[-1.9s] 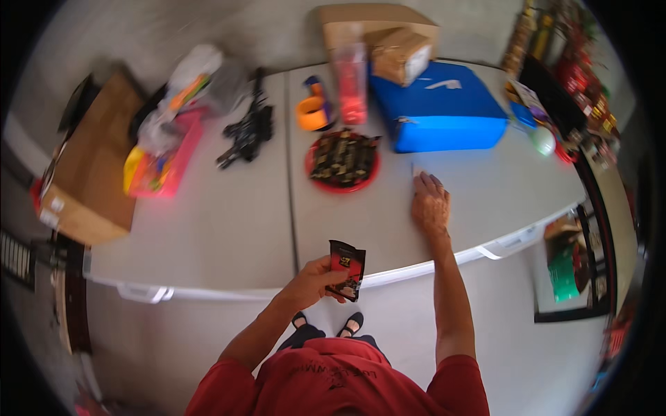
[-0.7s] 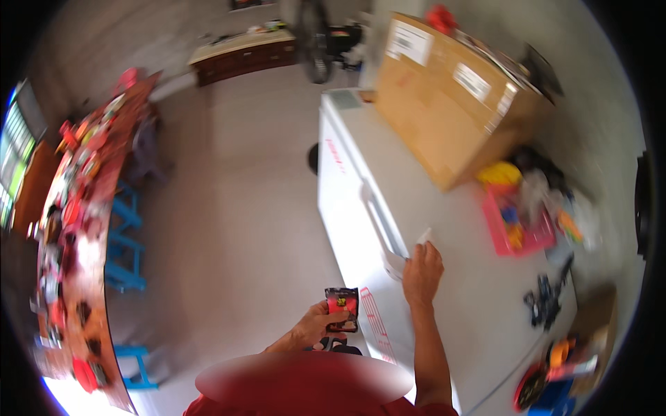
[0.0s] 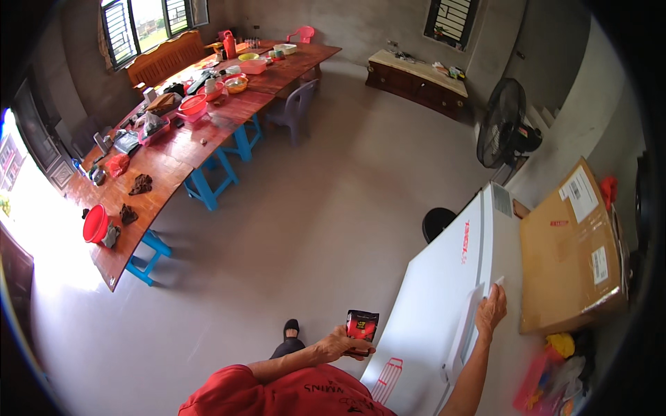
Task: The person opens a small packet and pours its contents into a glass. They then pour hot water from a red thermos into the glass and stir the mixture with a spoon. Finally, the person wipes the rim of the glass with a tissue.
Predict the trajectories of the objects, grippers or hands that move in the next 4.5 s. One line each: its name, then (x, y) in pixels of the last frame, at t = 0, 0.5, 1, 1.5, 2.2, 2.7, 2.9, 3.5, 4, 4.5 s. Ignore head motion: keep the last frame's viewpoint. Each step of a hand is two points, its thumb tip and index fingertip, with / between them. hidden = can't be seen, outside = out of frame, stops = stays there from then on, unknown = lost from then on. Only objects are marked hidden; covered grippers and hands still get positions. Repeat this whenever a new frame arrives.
red and black coffee packet: (361, 331) (289, 256) (283, 211) (273, 155) (283, 105) (308, 82) (302, 79) (302, 70) (309, 66) (344, 58)
white tissue: (498, 282) (413, 259) (296, 221) (285, 155) (296, 109) (318, 83) (314, 79) (311, 70) (316, 66) (352, 58)
left hand: (370, 345)/(367, 341) (300, 263)/(301, 262) (290, 214)/(293, 219) (277, 163)/(277, 163) (280, 108)/(281, 109) (305, 85)/(307, 89) (301, 82)/(302, 85) (297, 73)/(297, 75) (305, 66)/(306, 68) (342, 56)/(343, 58)
right hand: (487, 301)/(496, 286) (466, 294)/(467, 283) (290, 204)/(290, 204) (276, 146)/(276, 149) (296, 101)/(295, 104) (317, 77)/(316, 81) (310, 75)/(309, 77) (308, 66)/(307, 69) (314, 63)/(314, 65) (351, 56)/(351, 57)

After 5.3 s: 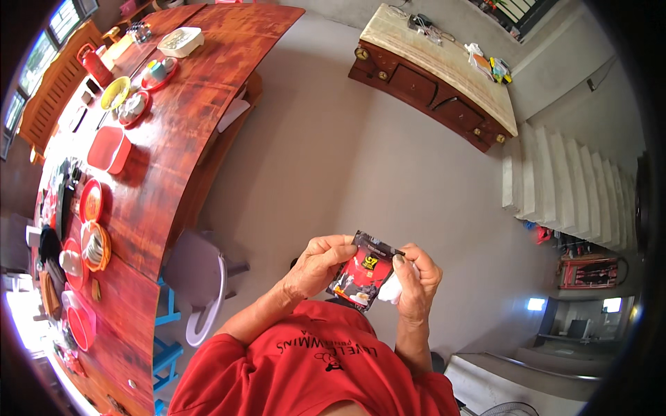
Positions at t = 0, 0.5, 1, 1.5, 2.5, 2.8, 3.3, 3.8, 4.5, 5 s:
red and black coffee packet: (363, 271) (361, 140) (375, 61) (355, 20) outside outside outside outside outside outside
white tissue: (392, 288) (388, 152) (392, 77) (364, 27) outside outside outside outside outside outside
left hand: (351, 246)/(369, 245) (342, 124)/(355, 127) (365, 58)/(366, 55) (332, 19)/(348, 24) outside outside outside outside outside outside
right hand: (398, 257)/(395, 262) (379, 137)/(378, 141) (385, 63)/(382, 66) (362, 18)/(359, 22) outside outside outside outside outside outside

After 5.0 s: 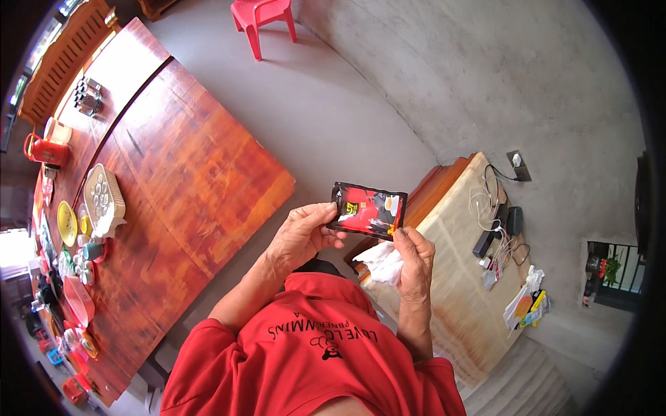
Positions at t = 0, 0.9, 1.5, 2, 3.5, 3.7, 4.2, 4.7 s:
red and black coffee packet: (367, 211) (327, 147) (395, 101) (398, 88) (294, 157) (292, 157) hidden hidden
white tissue: (381, 263) (352, 195) (427, 143) (423, 145) (315, 144) (311, 144) hidden hidden
left hand: (326, 205)/(340, 209) (284, 157)/(301, 166) (363, 119)/(376, 122) (382, 88)/(382, 90) (291, 158)/(285, 159) (288, 161)/(283, 160) (285, 147)/(282, 147) (352, 71)/(345, 72)
right hand: (397, 230)/(390, 247) (364, 153)/(360, 178) (428, 108)/(422, 119) (421, 120)/(415, 130) (288, 141)/(291, 140) (281, 144)/(287, 142) (281, 141)/(281, 134) (342, 59)/(343, 56)

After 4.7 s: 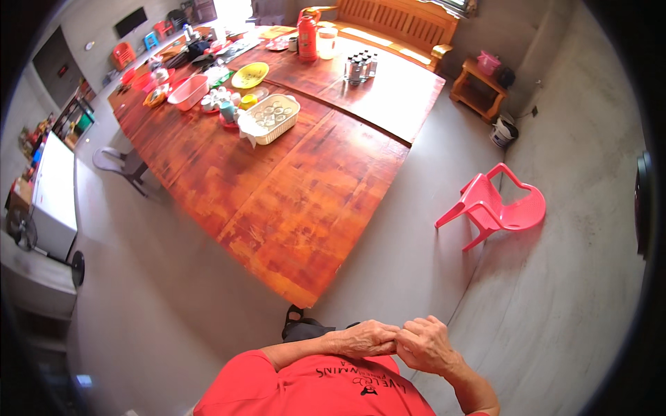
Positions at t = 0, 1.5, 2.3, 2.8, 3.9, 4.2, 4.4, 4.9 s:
red and black coffee packet: hidden (456, 157) (457, 102) (473, 86) (502, 73) (504, 71) (509, 71) (512, 72)
white tissue: hidden (476, 155) (480, 105) (488, 100) (503, 73) (505, 71) stops
black strip of packet wrapper: hidden (469, 147) (475, 101) (484, 96) (505, 74) (526, 95) (526, 104) hidden
left hand: (397, 349)/(397, 343) (462, 161)/(463, 156) (457, 97)/(456, 100) (476, 88)/(477, 88) (504, 74)/(503, 74) (505, 71)/(505, 72) (510, 71)/(509, 71) (511, 71)/(510, 71)
right hand: (404, 340)/(406, 342) (470, 145)/(472, 144) (476, 98)/(475, 99) (489, 96)/(486, 96) (508, 76)/(507, 76) (527, 94)/(527, 95) (528, 104)/(528, 104) (524, 115)/(524, 117)

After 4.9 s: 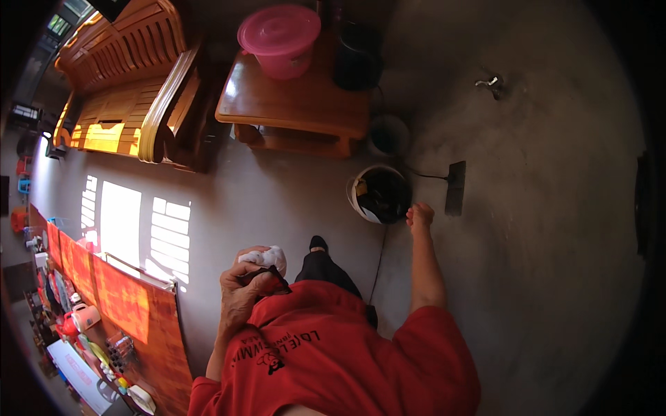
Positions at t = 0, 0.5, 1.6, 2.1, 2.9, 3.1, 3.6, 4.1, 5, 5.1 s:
red and black coffee packet: (271, 283) (227, 289) (98, 266) (70, 239) (51, 238) (48, 238) (43, 234) (39, 241) (42, 253) (43, 254)
white tissue: (265, 258) (215, 264) (99, 258) (68, 228) (52, 236) (52, 227) (40, 226) (39, 232) (54, 255) (52, 257)
left hand: (269, 276)/(267, 276) (234, 287)/(233, 281) (90, 266)/(89, 265) (67, 240)/(66, 239) (48, 244)/(51, 239) (47, 241)/(49, 237) (41, 235)/(42, 236) (35, 245)/(35, 242) (41, 253)/(43, 255) (42, 253)/(44, 255)
right hand: (415, 205)/(413, 204) (226, 254)/(211, 241) (108, 263)/(105, 259) (74, 235)/(74, 234) (59, 234)/(54, 240) (55, 222)/(53, 225) (43, 228)/(43, 231) (42, 233)/(43, 236) (55, 248)/(55, 255) (52, 251)/(53, 258)

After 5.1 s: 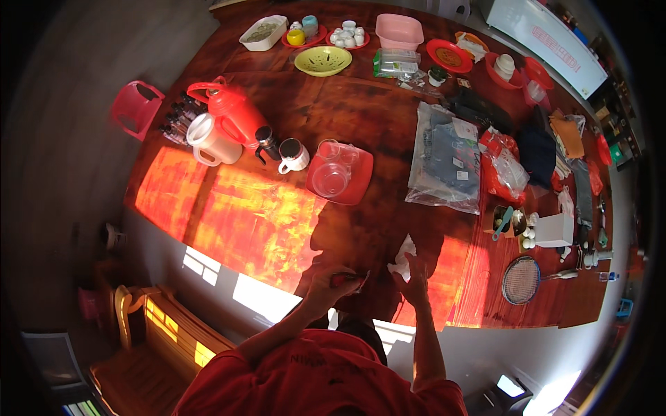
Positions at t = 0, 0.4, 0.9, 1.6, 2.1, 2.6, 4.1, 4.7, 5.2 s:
red and black coffee packet: (350, 282) (369, 272) (368, 239) (404, 220) (409, 223) (412, 224) (347, 259) (362, 257) (372, 261)
clear drinking glass: (329, 151) (329, 151) (329, 151) (329, 151) (331, 156) (334, 147) (343, 260) (359, 258) (366, 260)
left hand: (358, 284)/(357, 275) (371, 280)/(368, 264) (356, 242)/(359, 233) (347, 205)/(334, 188) (337, 167)/(326, 140) (342, 160)/(328, 131) (364, 268)/(330, 240) (375, 265)/(344, 232) (381, 267)/(365, 241)
right hand: (397, 274)/(406, 254) (379, 276)/(375, 267) (361, 255)/(362, 242) (400, 229)/(395, 232) (403, 230)/(400, 226) (413, 229)/(411, 220) (379, 271)/(370, 261) (391, 271)/(385, 260) (389, 264)/(378, 243)

